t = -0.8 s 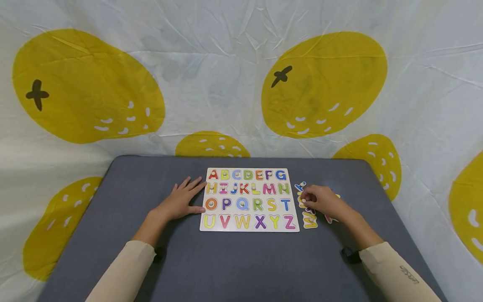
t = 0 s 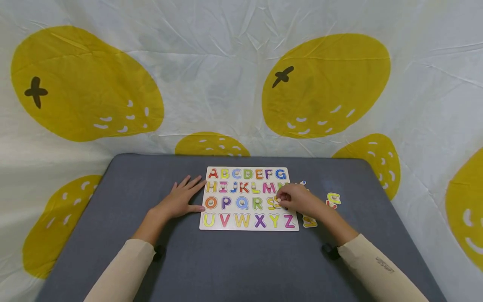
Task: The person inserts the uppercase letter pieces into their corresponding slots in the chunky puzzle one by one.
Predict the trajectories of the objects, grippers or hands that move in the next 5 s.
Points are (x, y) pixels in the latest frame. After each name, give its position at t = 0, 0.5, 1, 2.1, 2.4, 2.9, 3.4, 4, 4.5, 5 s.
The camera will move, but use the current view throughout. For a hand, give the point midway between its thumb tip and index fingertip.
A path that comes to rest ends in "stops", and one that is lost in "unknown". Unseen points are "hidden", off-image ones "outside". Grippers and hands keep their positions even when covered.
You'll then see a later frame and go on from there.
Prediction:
blue letter T piece: (303, 183) (303, 183) hidden (300, 185) (298, 186) (287, 198) (284, 200) stops
right hand: (283, 203) (276, 205) (292, 193) (305, 185) (304, 187) (294, 200) (289, 204) (291, 205) (290, 204) (314, 197)

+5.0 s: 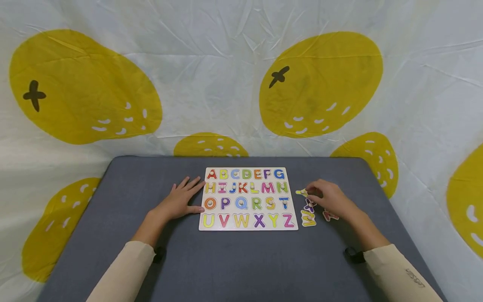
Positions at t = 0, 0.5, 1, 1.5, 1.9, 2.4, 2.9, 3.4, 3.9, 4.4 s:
yellow letter U piece: (331, 196) (329, 196) (329, 196) (321, 192) (305, 191) (275, 200) (237, 205) (214, 215) (208, 219) (207, 219)
right hand: (313, 196) (335, 195) (337, 198) (327, 194) (311, 194) (280, 201) (241, 207) (217, 216) (210, 220) (211, 219)

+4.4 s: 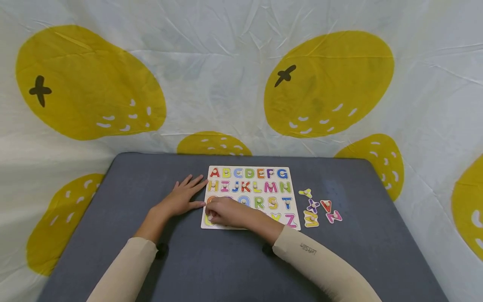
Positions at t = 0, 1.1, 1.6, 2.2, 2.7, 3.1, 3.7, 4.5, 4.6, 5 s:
red letter V piece: (326, 206) hidden (327, 207) (327, 206) (321, 202) (302, 200) (259, 208) (226, 217) stops
right hand: (213, 219) (291, 198) (327, 202) (333, 206) (327, 203) (308, 202) (263, 208) (231, 218) stops

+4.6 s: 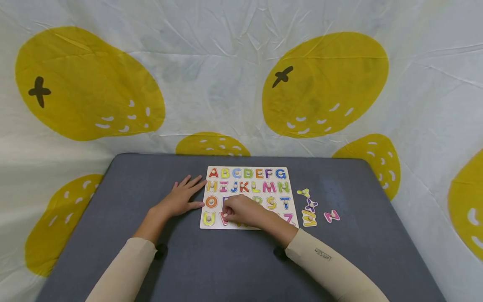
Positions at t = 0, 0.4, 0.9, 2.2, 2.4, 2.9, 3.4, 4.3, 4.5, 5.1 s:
yellow-orange letter W piece: (309, 218) (309, 218) (309, 218) (308, 218) (308, 218) (305, 214) (282, 213) (243, 219) stops
right hand: (229, 218) (227, 219) (244, 210) (315, 219) (315, 220) (311, 217) (289, 215) (252, 221) (248, 222) (247, 222)

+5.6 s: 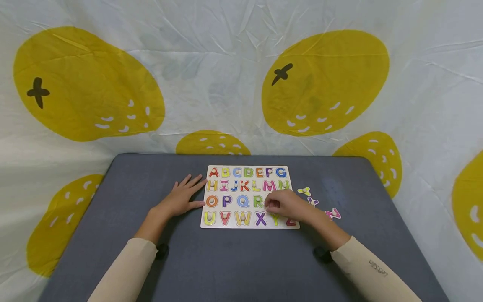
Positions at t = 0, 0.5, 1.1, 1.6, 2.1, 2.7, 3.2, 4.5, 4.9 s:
purple letter X piece: (313, 201) (313, 201) (312, 204) (308, 205) (289, 208) (271, 216) (261, 218) stops
right hand: (271, 210) (305, 199) (318, 205) (315, 206) (297, 210) (277, 217) (266, 220) (292, 205) (307, 196)

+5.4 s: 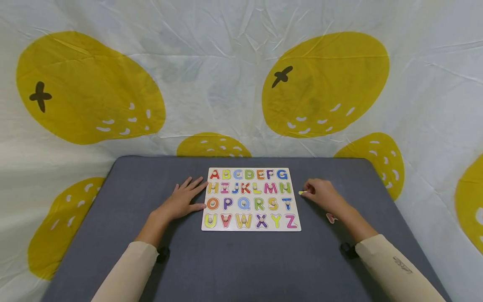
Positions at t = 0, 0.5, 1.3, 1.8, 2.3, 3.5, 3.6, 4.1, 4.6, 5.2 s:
yellow letter Y piece: (303, 192) (302, 193) (287, 205) (278, 217) stops
pink letter Z piece: (331, 218) (331, 218) (331, 218) (331, 218) (331, 218) (332, 216) (332, 216) (331, 215) (314, 214) (293, 219)
right hand: (309, 194) (309, 194) (292, 206) (283, 218) (280, 222) (337, 215) (338, 216) (338, 218) (321, 217) (300, 223)

